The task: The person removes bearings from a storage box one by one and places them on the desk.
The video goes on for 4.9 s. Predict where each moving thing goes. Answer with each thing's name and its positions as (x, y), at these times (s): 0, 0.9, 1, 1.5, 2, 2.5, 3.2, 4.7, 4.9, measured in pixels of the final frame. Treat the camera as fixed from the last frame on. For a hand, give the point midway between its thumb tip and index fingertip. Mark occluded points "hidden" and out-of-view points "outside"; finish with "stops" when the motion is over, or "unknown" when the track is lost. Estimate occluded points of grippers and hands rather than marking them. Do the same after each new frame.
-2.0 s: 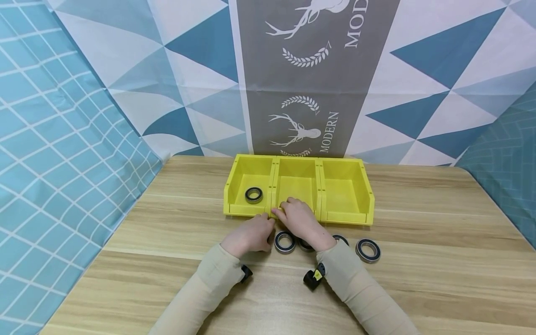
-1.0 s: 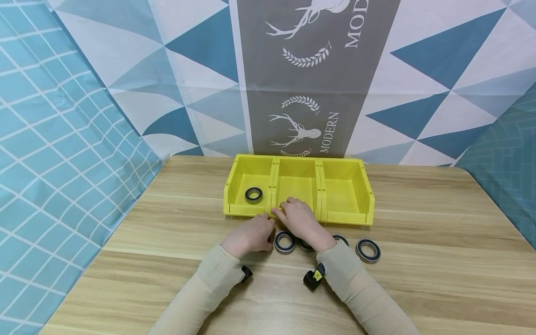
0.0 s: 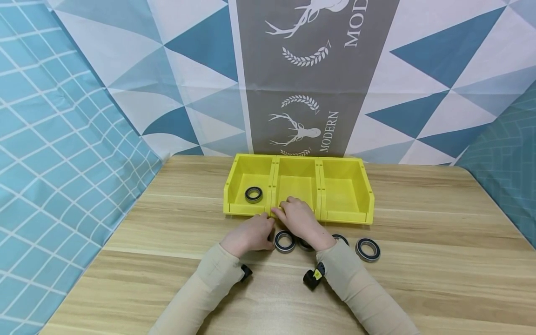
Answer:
left hand: (269, 237) (269, 238) (269, 238) (267, 238) (260, 214) (252, 194) (252, 192) (255, 195) (255, 195)

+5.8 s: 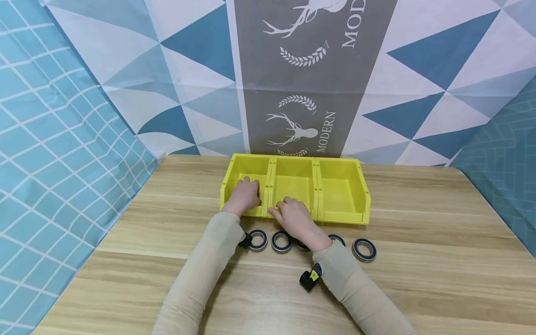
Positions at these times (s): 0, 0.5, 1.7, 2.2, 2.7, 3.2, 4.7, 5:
black and silver ring bearing: (255, 193) (256, 193) (256, 193) (253, 192) (251, 192) (247, 195) (242, 215) (242, 218)
left hand: (253, 196) (253, 192) (254, 194) (251, 194) (248, 194) (244, 196) (238, 217) (240, 221)

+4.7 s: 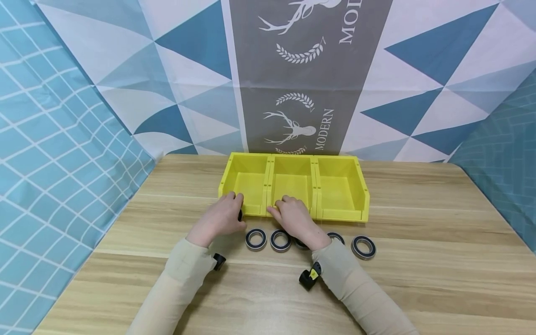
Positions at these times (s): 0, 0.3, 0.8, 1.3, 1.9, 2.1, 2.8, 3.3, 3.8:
black and silver ring bearing: (240, 215) (240, 218) (238, 224) (238, 230) hidden hidden hidden hidden hidden
left hand: (237, 217) (238, 221) (234, 233) (231, 238) (234, 236) stops

